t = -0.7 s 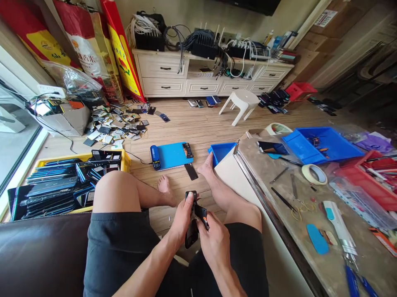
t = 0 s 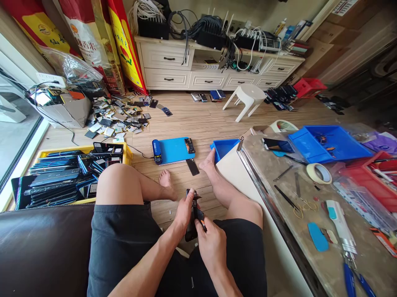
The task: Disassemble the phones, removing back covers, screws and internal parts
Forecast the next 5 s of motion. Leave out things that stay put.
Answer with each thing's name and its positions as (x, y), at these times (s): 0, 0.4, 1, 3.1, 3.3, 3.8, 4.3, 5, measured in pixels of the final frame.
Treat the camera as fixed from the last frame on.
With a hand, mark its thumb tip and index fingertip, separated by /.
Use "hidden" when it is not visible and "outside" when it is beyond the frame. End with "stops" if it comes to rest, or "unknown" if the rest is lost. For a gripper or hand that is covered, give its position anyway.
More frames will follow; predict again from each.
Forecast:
black opened smartphone with stickers on its screen: (191, 215) (186, 212) (180, 207) (178, 197) (178, 201) (200, 217) (206, 218) (211, 216)
black phone battery: (199, 216) (206, 220) (192, 285) (179, 163) hidden hidden hidden hidden
right hand: (198, 218)/(193, 217) (201, 226)/(196, 223) (203, 268)/(193, 255) (183, 145)/(182, 147) (175, 155)/(176, 155) (222, 209)/(213, 210) (215, 229)/(209, 244) (223, 228)/(211, 242)

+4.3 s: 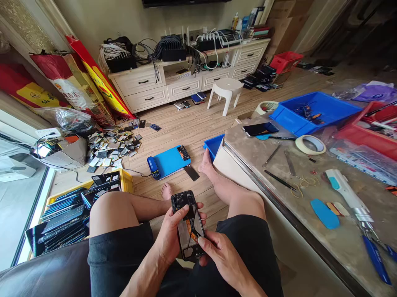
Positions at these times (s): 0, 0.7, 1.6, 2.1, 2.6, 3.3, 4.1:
black opened smartphone with stickers on its screen: (189, 225) (194, 222) (177, 207) (196, 208) (206, 216) (204, 214) (198, 216)
left hand: (190, 205)/(195, 204) (182, 201)/(210, 210) (171, 195)/(181, 196) (203, 204)/(187, 187) (200, 204)/(202, 197) (199, 202)/(198, 196) (202, 204)/(192, 192)
right hand: (198, 235)/(199, 251) (205, 231)/(200, 250) (197, 210)/(196, 217) (200, 227)/(194, 220) (211, 235)/(201, 230) (209, 234)/(200, 229) (201, 248)/(195, 222)

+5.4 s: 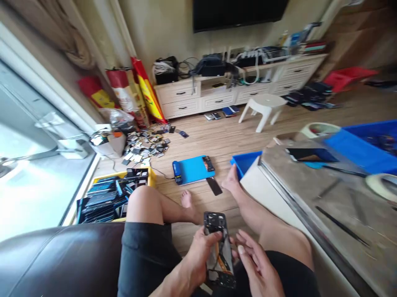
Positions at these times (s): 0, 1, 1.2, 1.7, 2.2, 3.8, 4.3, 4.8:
black opened smartphone with stickers on its screen: (218, 249) (207, 220) (209, 219) (228, 246) (252, 280) (252, 262) (250, 278) (254, 275)
left hand: (224, 232)/(222, 230) (201, 203)/(215, 213) (198, 201)/(215, 206) (216, 215)/(242, 231) (233, 231)/(284, 278) (251, 243)/(258, 250) (262, 260)/(263, 259) (239, 231)/(279, 273)
right hand: (239, 245)/(237, 233) (207, 188)/(205, 195) (210, 198)/(209, 207) (237, 217)/(232, 224) (279, 243)/(269, 257) unknown

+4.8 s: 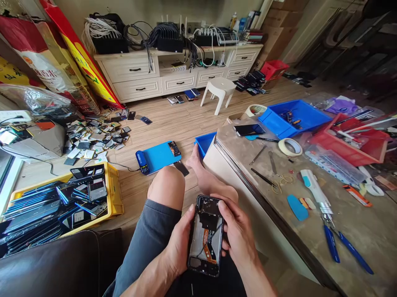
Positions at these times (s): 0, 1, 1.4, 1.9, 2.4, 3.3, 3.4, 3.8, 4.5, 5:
black opened smartphone with stickers on its screen: (207, 236) (202, 229) (202, 231) (203, 228) (202, 229) (206, 215) (210, 216) (213, 229) (213, 234) (212, 234)
left hand: (195, 204)/(224, 227) (192, 203)/(212, 211) (193, 204)/(213, 212) (199, 207)/(206, 206) (194, 204)/(211, 213) (220, 230)/(205, 203) (222, 234)/(206, 203) (211, 216)/(211, 221) (206, 211)/(208, 213) (206, 211)/(208, 216)
right hand: (218, 201)/(211, 194) (207, 216)/(205, 207) (209, 213)/(205, 205) (203, 218)/(204, 205) (205, 220)/(202, 208) (221, 212)/(210, 210) (222, 214)/(211, 209) (226, 212)/(219, 212) (223, 211)/(218, 218) (223, 211)/(215, 210)

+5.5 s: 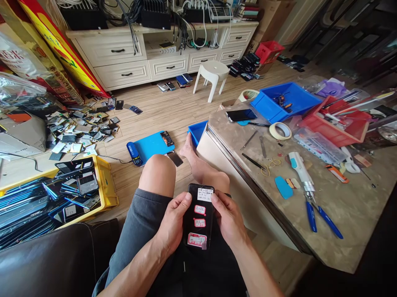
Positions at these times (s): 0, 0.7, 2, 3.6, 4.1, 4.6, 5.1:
black opened smartphone with stickers on its screen: (200, 217) (198, 220) (199, 219) (206, 211) (203, 207) (216, 204) (231, 201)
left hand: (192, 193)/(198, 202) (191, 191)/(196, 194) (186, 191)/(221, 217) unknown

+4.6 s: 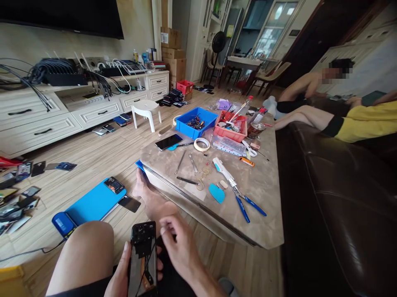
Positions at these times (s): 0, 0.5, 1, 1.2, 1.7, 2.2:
black opened smartphone with stickers on its screen: (145, 262) (157, 249) (153, 237) (148, 245) (130, 269) outside
flat metal pry tool: (194, 163) (194, 163) (192, 158) (197, 154) (167, 202) (138, 234)
right hand: (167, 228)/(161, 223) (197, 176)/(194, 173) (193, 163)/(194, 162) (198, 158)/(198, 158) (163, 202)/(169, 200) (117, 241)/(117, 239)

